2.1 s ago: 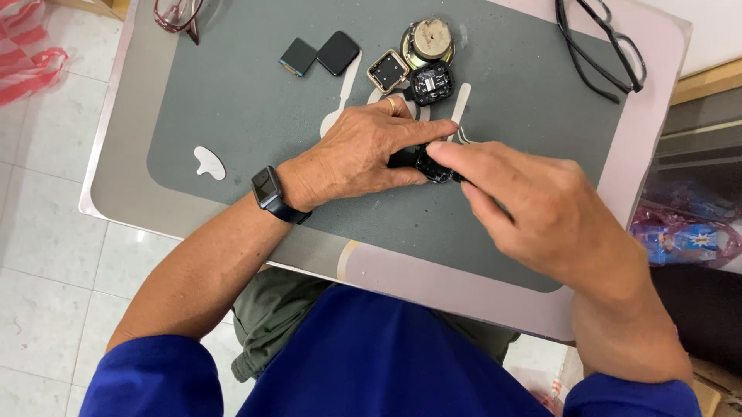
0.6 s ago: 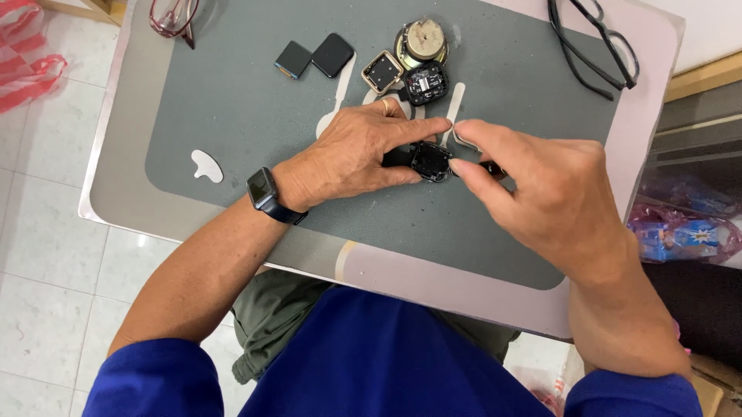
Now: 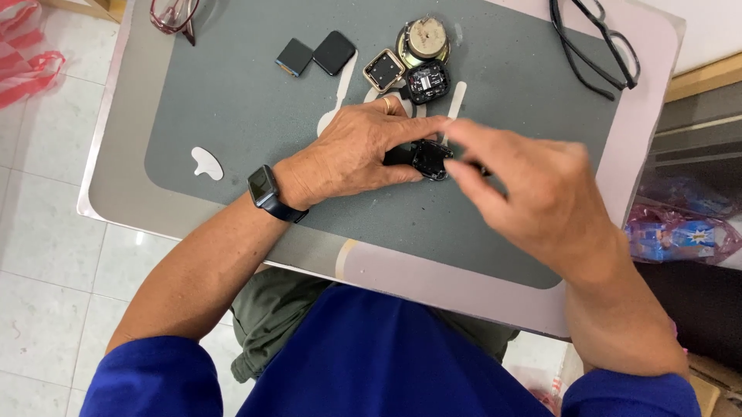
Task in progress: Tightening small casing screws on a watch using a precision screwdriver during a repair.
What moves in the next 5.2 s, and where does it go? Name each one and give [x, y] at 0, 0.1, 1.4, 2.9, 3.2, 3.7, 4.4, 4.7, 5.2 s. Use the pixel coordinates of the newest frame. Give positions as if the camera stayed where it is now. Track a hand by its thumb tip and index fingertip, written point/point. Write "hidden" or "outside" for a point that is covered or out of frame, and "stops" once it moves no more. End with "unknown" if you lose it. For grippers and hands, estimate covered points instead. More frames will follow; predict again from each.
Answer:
black precision screwdriver: [482, 169] [487, 168] [488, 170] [489, 197] [491, 199] [487, 165] [480, 168] [480, 169] [473, 172]
right hand: [455, 157]/[445, 125] [472, 148]/[452, 127] [460, 153]/[461, 134] [460, 167]/[438, 153] [463, 171]/[435, 149] [451, 155]/[455, 123] [467, 157]/[452, 129] [461, 158]/[453, 126] [460, 156]/[451, 138]

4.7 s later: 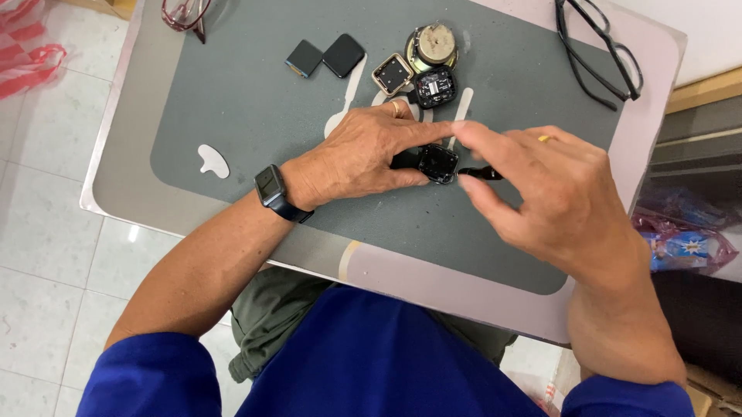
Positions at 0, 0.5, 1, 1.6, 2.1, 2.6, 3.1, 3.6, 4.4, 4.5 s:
black precision screwdriver: [488, 174] [481, 177] [482, 176] [476, 168] [472, 161] [522, 145] [514, 36] [484, 28] stops
left hand: [425, 181]/[456, 125] [425, 181]/[455, 125] [425, 180]/[453, 125] [429, 180]/[448, 147] [423, 182]/[442, 144] [423, 178]/[444, 141] [425, 182]/[452, 133] stops
right hand: [469, 162]/[463, 131] [468, 161]/[461, 142] [467, 162]/[464, 144] [467, 163]/[442, 156] [455, 161]/[441, 121] [491, 127]/[517, 100] [513, 12]/outside [478, 15]/outside [472, 14]/outside [475, 13]/outside

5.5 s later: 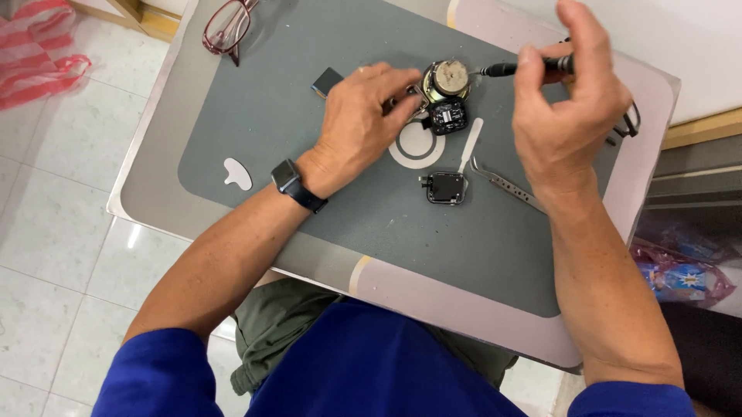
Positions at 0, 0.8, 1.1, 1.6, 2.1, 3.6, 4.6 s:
black precision screwdriver: [533, 67] [540, 81] [566, 82] [586, 144] [567, 145] [566, 145] [562, 140]
left hand: [418, 95]/[416, 75] [438, 79]/[439, 85] [441, 65]/[438, 75] [453, 106]/[434, 138] [456, 117]/[434, 147] [455, 121]/[436, 149] [454, 117]/[441, 149]
right hand: [536, 48]/[562, 7] [538, 74]/[548, 33] [557, 64]/[590, 31] [591, 126]/[664, 101] [567, 126]/[641, 101] [568, 127]/[641, 100] [548, 121]/[605, 101]

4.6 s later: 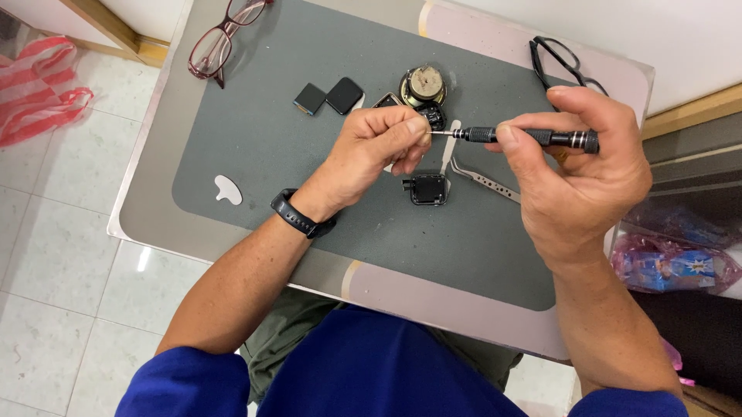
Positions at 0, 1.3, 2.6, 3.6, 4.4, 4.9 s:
black precision screwdriver: [522, 137] [468, 164] [445, 165] [446, 159] [436, 167] [444, 163]
left hand: [421, 122]/[414, 153] [427, 210]/[425, 163] [426, 211]/[425, 171] [424, 209]/[424, 170] stops
right hand: [508, 120]/[555, 97] [454, 153]/[453, 130] [438, 157]/[421, 131] [420, 159]/[428, 138] [434, 155]/[405, 142] [410, 151]/[418, 136]

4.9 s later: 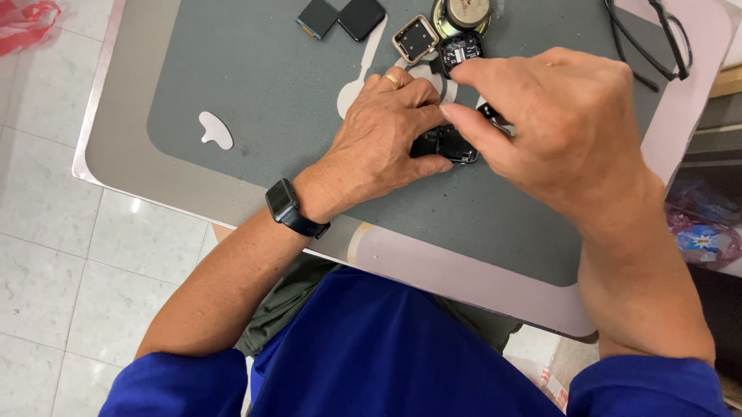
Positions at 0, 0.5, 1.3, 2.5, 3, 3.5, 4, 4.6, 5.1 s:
black precision screwdriver: [490, 114] [487, 110] [504, 122] [514, 121] [526, 113] [503, 131] [528, 118] [528, 126] [510, 130]
left hand: [451, 169]/[448, 122] [454, 171]/[457, 120] [461, 185]/[458, 114] [453, 180]/[460, 121] stops
right hand: [446, 95]/[462, 75] [492, 100]/[458, 69] [498, 115]/[474, 74] [510, 115]/[476, 81] [489, 96]/[497, 70] [510, 125]/[470, 91] [493, 112]/[505, 84] [486, 109]/[511, 109] [513, 120]/[471, 90]

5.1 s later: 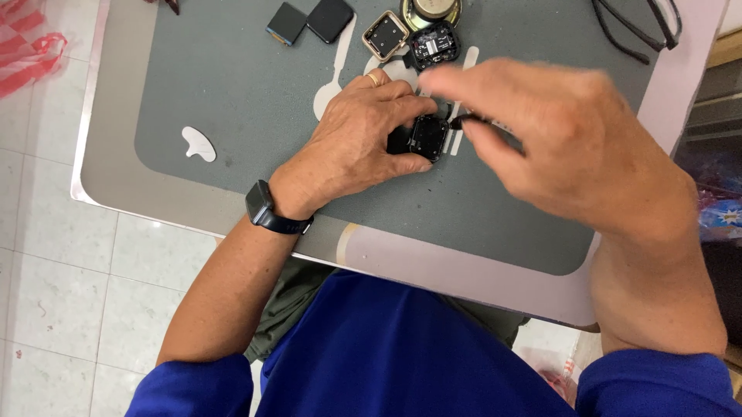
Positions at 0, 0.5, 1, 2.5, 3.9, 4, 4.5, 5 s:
black precision screwdriver: [475, 122] [488, 111] [494, 109] [480, 114] [499, 103] [501, 105] [479, 114] [503, 109]
right hand: [479, 111]/[431, 85] [458, 107]/[453, 81] [452, 90]/[463, 78] [488, 114]/[436, 71] [486, 85]/[474, 68] [484, 69]/[482, 90] [489, 115]/[436, 62] [464, 96]/[497, 114]

